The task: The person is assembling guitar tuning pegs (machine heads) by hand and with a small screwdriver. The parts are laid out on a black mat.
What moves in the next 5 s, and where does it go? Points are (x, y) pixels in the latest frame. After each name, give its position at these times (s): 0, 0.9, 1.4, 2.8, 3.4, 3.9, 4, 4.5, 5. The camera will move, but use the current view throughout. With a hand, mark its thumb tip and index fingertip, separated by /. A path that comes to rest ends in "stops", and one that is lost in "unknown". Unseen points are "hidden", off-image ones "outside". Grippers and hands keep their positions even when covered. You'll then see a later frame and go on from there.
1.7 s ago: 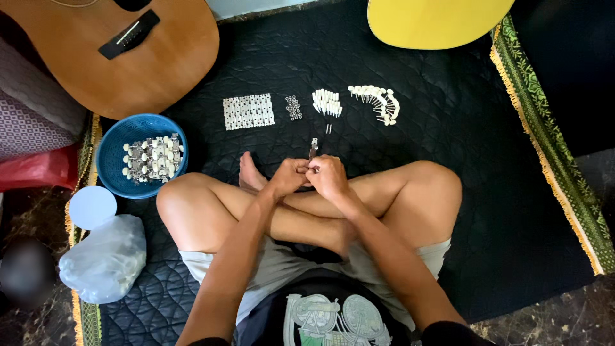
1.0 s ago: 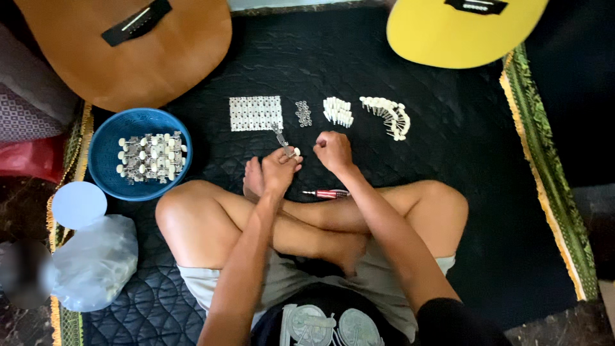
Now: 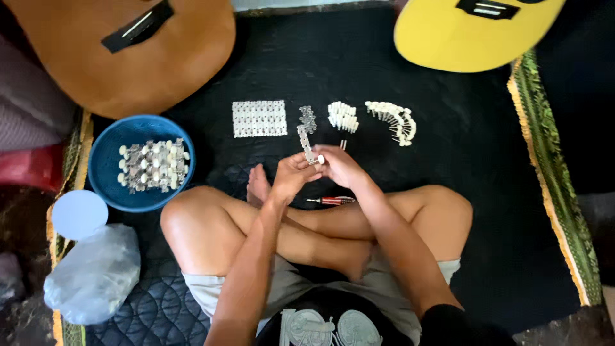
metal tuner base plate: (306, 145) (310, 154) (313, 156) (311, 171) (311, 171) (312, 170) (311, 170) (310, 169) (305, 164)
tuning key with cream knob: (320, 159) (318, 169) (318, 172) (314, 178) (320, 174) (408, 131) (404, 132) (400, 140) (389, 135)
left hand: (318, 168)/(317, 155) (322, 177)/(320, 165) (321, 179)/(321, 167) (317, 169)/(317, 181) (316, 169)/(317, 178) (318, 168)/(320, 177) (317, 169)/(319, 178) (317, 168)/(319, 177) (312, 170)/(314, 175)
right hand: (317, 150)/(310, 151) (359, 145)/(359, 142) (348, 142)/(348, 140) (320, 181)/(320, 179) (327, 179)/(328, 173) (405, 133)/(406, 129) (412, 135)/(405, 134) (407, 145)/(403, 141) (397, 141)/(397, 141)

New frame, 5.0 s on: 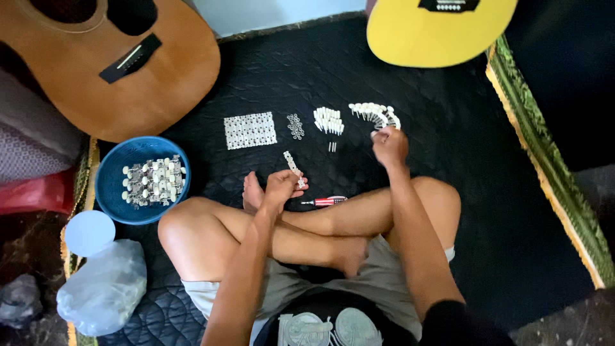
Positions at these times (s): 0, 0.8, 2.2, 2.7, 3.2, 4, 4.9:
metal tuner base plate: (293, 167) (286, 139) hidden (275, 127) stops
tuning key with cream knob: (375, 134) (383, 145) stops
left hand: (300, 172)/(303, 177) (279, 162)/(276, 159) (264, 158)/(274, 156) (281, 155)/(287, 155) stops
right hand: (379, 137)/(380, 137) (287, 154)/(289, 155) (241, 130)/(239, 128) (171, 175)/(171, 174) (177, 173)/(181, 174) (163, 184)/(156, 179) (167, 187)/(155, 180)

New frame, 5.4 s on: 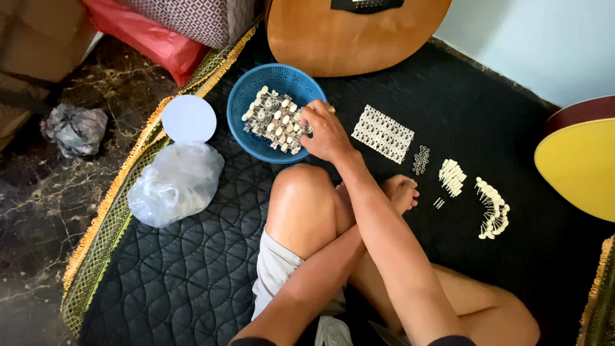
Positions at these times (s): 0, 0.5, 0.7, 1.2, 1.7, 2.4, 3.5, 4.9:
assembled three-peg tuner strip: (308, 125) (426, 163) (439, 219) (416, 220) (408, 219) (402, 207) (404, 202) (403, 199)
American flag pattern screwdriver: (404, 245) (404, 245) (404, 245) (404, 245) (404, 245) (404, 245) (416, 253) (443, 237)
left hand: (413, 185)/(415, 184) (410, 184)/(417, 184) (429, 185)/(430, 188) (416, 231)/(424, 221) (420, 229)/(421, 216) (424, 215)/(429, 203) (424, 206)/(432, 193) (420, 210)/(433, 196)
right hand: (305, 135)/(308, 125) (416, 173)/(421, 174) (440, 225)/(446, 229) (436, 235)/(447, 220) (439, 227)/(441, 222) (440, 237)/(443, 228) (423, 260)/(421, 256) (440, 243)/(449, 235)

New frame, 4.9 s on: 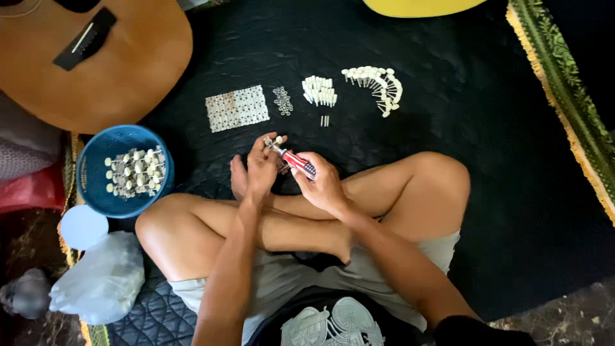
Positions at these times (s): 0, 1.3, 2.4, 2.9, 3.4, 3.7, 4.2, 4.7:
American flag pattern screwdriver: (297, 161) (305, 165) (305, 159) stops
left hand: (279, 153)/(277, 134) (280, 156)/(288, 146) stops
right hand: (293, 170)/(296, 157) (302, 169)/(301, 157) (302, 161)/(307, 151) (315, 151)/(319, 145) (307, 159)/(309, 150) stops

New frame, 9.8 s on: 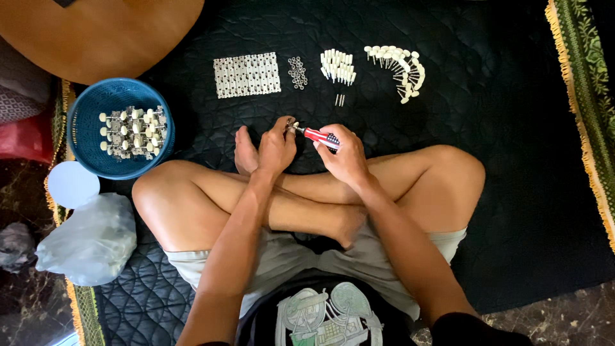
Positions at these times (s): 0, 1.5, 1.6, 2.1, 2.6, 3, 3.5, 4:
right hand: (317, 144)/(320, 131) (317, 144)/(320, 131) (317, 143)/(320, 131) (316, 144)/(318, 139) (317, 146)/(319, 129) (321, 144)/(320, 135) (324, 137)/(323, 137) (326, 136)/(323, 137)

